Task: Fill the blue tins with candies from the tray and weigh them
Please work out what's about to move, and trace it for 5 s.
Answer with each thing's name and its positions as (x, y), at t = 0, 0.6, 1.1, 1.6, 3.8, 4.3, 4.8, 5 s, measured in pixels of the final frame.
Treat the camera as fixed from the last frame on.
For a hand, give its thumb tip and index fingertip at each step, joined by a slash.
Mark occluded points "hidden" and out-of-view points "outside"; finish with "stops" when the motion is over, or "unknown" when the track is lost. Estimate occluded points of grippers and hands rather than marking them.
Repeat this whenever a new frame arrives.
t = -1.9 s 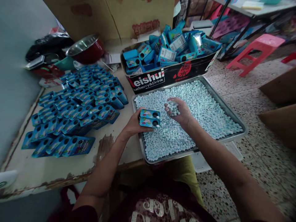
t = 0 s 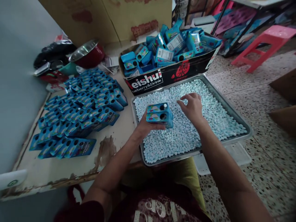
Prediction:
pair of blue tins: (159, 115) (150, 123) (151, 115) (156, 114) (102, 131) (90, 132) hidden hidden
left hand: (167, 130)/(160, 110) (159, 139)/(151, 114) (158, 125)/(145, 113) (163, 123)/(150, 115) (105, 146)/(84, 145) (106, 133)/(71, 130) (100, 100)/(89, 89) (131, 72)/(128, 52)
right hand: (180, 101)/(181, 100) (162, 119)/(163, 114) (175, 97)/(175, 100) (171, 89)/(171, 103) unknown

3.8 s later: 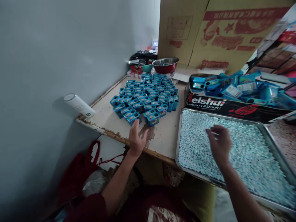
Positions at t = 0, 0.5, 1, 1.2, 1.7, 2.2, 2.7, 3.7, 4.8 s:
pair of blue tins: (151, 117) (145, 113) hidden hidden hidden hidden hidden hidden hidden
blue tin: (199, 80) (199, 80) (199, 80) (199, 80) (198, 72) (185, 116) (175, 123) (183, 142) (173, 112)
blue tin: (199, 86) (199, 86) (199, 86) (199, 86) (196, 76) (185, 125) (200, 142) (180, 149) (174, 119)
left hand: (147, 128)/(137, 119) (149, 120)/(132, 104) (168, 97)/(166, 87) (194, 89)/(201, 76) (196, 81)/(194, 66) (175, 114)/(177, 112) (167, 116)/(172, 117) unknown

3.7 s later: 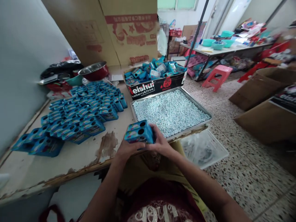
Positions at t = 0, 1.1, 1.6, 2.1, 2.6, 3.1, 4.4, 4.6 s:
blue tin: (137, 127) (120, 110) (114, 114) (124, 110) (147, 114) (162, 107) (156, 107) (156, 104)
blue tin: (139, 134) (126, 115) (121, 119) (129, 115) (145, 119) (159, 112) (154, 112) (155, 110)
right hand: (143, 146)/(146, 127) (156, 112)/(157, 111) (144, 144)/(145, 145) (155, 131)/(154, 131) (169, 107)/(170, 104) (167, 100)/(166, 102) (170, 86)/(163, 91) (172, 86)/(163, 91)

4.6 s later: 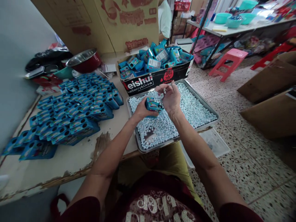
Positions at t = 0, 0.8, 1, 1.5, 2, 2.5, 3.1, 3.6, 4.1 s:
blue tin: (154, 102) (146, 101) (148, 102) (146, 102) (146, 103) (144, 105) (147, 103) (148, 106) (139, 107)
blue tin: (153, 107) (146, 106) (148, 107) (147, 108) (147, 111) (145, 111) (147, 110) (149, 113) (138, 115)
left hand: (159, 114)/(151, 101) (152, 112)/(144, 102) (152, 113)/(144, 104) (152, 114)/(145, 101) (151, 118)/(144, 101) (149, 118)/(142, 105) (153, 117)/(146, 104) (153, 120)/(146, 104) (141, 123)/(140, 105)

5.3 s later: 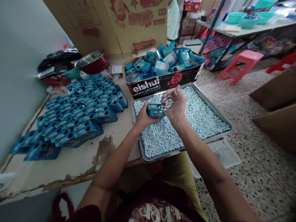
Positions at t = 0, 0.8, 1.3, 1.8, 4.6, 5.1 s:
blue tin: (155, 107) (150, 109) (151, 111) (151, 110) hidden hidden
blue tin: (155, 113) (151, 117) (151, 118) (152, 117) hidden hidden
left hand: (162, 120)/(153, 107) (155, 128)/(149, 107) (154, 126)/(149, 110) (156, 125)/(151, 108) unknown
right hand: (181, 82)/(170, 94) (162, 127)/(161, 119) (168, 92)/(168, 96) (177, 90)/(173, 97) (174, 93)/(175, 99) (168, 79)/(168, 78)

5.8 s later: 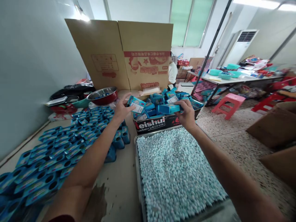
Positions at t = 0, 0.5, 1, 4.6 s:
blue tin: (137, 105) (140, 140) (152, 158) (162, 143)
blue tin: (169, 109) (175, 155) (170, 178) (164, 149)
left hand: (136, 107)/(132, 96) (146, 144)/(142, 130) (161, 166)/(156, 148) (170, 156)/(160, 141)
right hand: (173, 111)/(174, 105) (175, 164)/(175, 143) (169, 193)/(163, 171) unknown

